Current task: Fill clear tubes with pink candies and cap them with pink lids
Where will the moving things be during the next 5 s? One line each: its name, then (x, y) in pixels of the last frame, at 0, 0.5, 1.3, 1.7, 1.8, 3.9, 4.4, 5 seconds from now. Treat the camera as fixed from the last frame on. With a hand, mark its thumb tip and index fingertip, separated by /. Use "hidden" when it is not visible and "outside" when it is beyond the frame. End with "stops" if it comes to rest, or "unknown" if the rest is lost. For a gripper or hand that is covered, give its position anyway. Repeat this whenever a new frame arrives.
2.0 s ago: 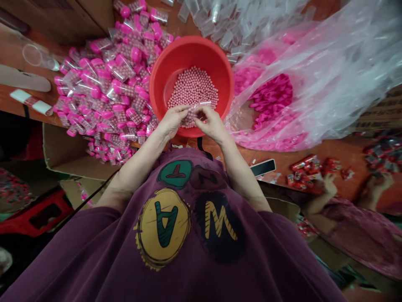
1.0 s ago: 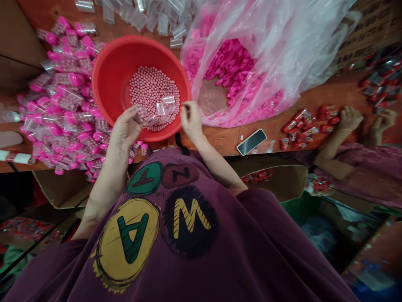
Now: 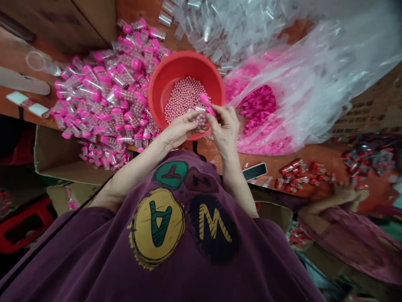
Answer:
clear candy tube: (201, 120) (197, 114) (192, 118) (194, 122) (196, 127) hidden hidden hidden
clear candy tube: hidden hidden hidden hidden hidden (183, 119) (185, 109) (176, 106)
pink plastic lid: (207, 104) (199, 105) (195, 110) (201, 118) (204, 125) hidden hidden hidden
left hand: (202, 124)/(206, 113) (200, 116)/(200, 111) (203, 117)/(200, 117) (202, 121)/(200, 124) (203, 126)/(202, 128) (157, 108)/(151, 101) (160, 105)/(152, 97) (174, 110)/(176, 103)
right hand: (209, 112)/(208, 105) (204, 113)/(202, 107) (200, 121)/(192, 117) (210, 97)/(195, 106) (209, 90)/(190, 105) (179, 121)/(176, 119) (176, 112)/(180, 105) (177, 118)/(172, 107)

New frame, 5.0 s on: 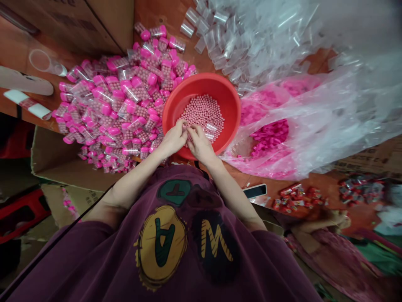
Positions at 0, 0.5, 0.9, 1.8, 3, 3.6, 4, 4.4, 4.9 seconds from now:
clear candy tube: (187, 128) (208, 111) (205, 118) (197, 144) (224, 160) (230, 143) (219, 146) (219, 151) (215, 157)
pink plastic lid: hidden hidden hidden hidden hidden (249, 149) (231, 150) (228, 156) (224, 165)
left hand: (185, 132)/(187, 123) (167, 118)/(163, 117) (166, 117)/(164, 113) (194, 143)/(201, 142) (231, 153)/(224, 157) (239, 145)/(235, 139) (230, 151)/(227, 145) (228, 151)/(226, 149) (228, 155)/(223, 156)
right hand: (187, 140)/(183, 128) (206, 113)/(201, 115) unknown

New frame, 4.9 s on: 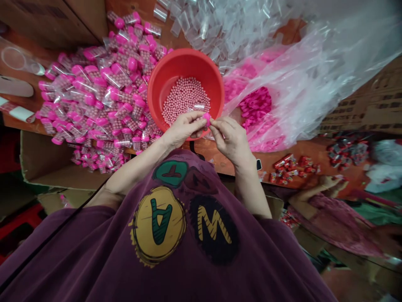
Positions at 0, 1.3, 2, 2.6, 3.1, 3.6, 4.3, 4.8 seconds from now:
clear candy tube: (202, 123) (205, 141) (113, 74) hidden hidden hidden hidden hidden
clear candy tube: hidden hidden (198, 117) (191, 110) (188, 110) (178, 104) (189, 108) (190, 120)
pink plastic lid: (208, 120) (214, 139) (107, 68) hidden hidden hidden hidden hidden
left hand: (213, 117)/(210, 122) (210, 143)/(211, 146) (123, 96)/(113, 81) (192, 107)/(192, 100) (184, 96)/(189, 108) (152, 98)/(150, 92) (186, 106)/(188, 103) (188, 117)/(192, 114)
right hand: (210, 129)/(205, 128) (220, 103)/(196, 102) (205, 114)/(202, 113) (190, 114)/(190, 102) (192, 111)/(190, 99) (179, 107)/(174, 109) (186, 115)/(192, 100) (196, 114)/(193, 111)

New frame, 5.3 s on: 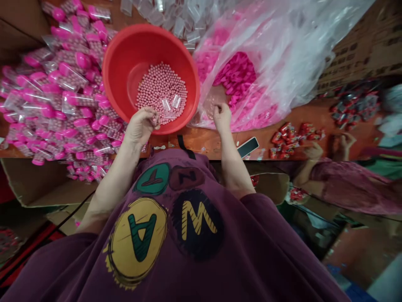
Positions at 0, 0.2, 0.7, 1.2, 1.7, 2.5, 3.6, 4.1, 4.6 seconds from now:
clear candy tube: (155, 122) (164, 121) (176, 122) (188, 113) (173, 113) (172, 119) (173, 124) (179, 133) (180, 135)
pink plastic lid: hidden hidden hidden (204, 100) (179, 107) (174, 111) (178, 120) (187, 132) (189, 135)
left hand: (155, 114)/(153, 113) (164, 118)/(164, 117) (178, 117)/(177, 119) (195, 113)/(192, 105) (181, 112)/(177, 104) (174, 111)/(175, 110) (176, 117)/(177, 116) (186, 133)/(186, 129) (188, 132)/(184, 132)
right hand: (214, 107)/(211, 105) (205, 119)/(205, 117) (203, 98)/(200, 95) (205, 108)/(203, 98) (181, 112)/(181, 112) (177, 116)/(168, 105) (180, 116)/(174, 112) (177, 84)/(159, 94) (175, 94)/(163, 103)

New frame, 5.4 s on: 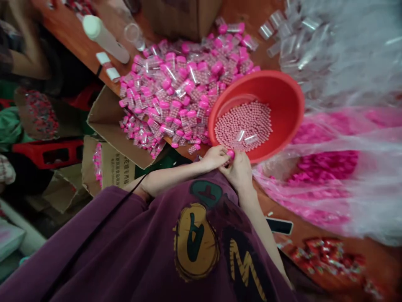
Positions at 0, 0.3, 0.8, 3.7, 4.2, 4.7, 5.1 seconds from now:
red plastic basin of pink candies: (256, 117) (256, 117) (256, 117) (256, 117) (256, 117) (256, 117) (226, 103)
clear candy tube: (226, 157) (218, 145) (176, 61) hidden hidden hidden hidden
pink plastic lid: (231, 154) (222, 141) (179, 55) hidden hidden hidden hidden
left hand: (233, 154)/(229, 155) (222, 143)/(218, 144) (179, 55)/(178, 50) (194, 164)/(199, 172) (195, 168)/(205, 167) (197, 124)/(191, 107) (208, 119)/(198, 100)
right hand: (220, 161)/(229, 152) (210, 151)/(218, 145) (204, 151)/(203, 144) unknown

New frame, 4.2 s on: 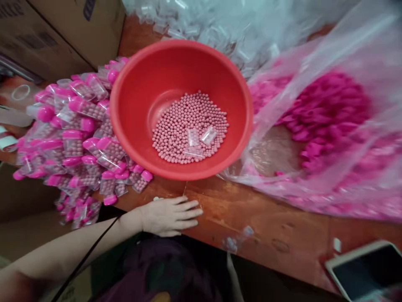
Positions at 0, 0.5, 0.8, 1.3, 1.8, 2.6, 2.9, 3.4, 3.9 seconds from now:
red plastic basin of pink candies: (182, 110) (182, 110) (171, 103) (171, 112) (167, 111) (171, 97) (177, 102) (189, 109) (200, 115)
plastic bag of pink lids: (333, 126) (333, 126) (333, 126) (356, 117) (347, 124) (332, 144) (345, 151) (333, 160) (341, 166)
left hand: (180, 234)/(194, 221) (140, 165)/(122, 145) (155, 150)/(131, 134) (157, 153)/(140, 140) (156, 156)/(140, 139) (154, 160)/(144, 138) (152, 163)/(144, 141) unknown

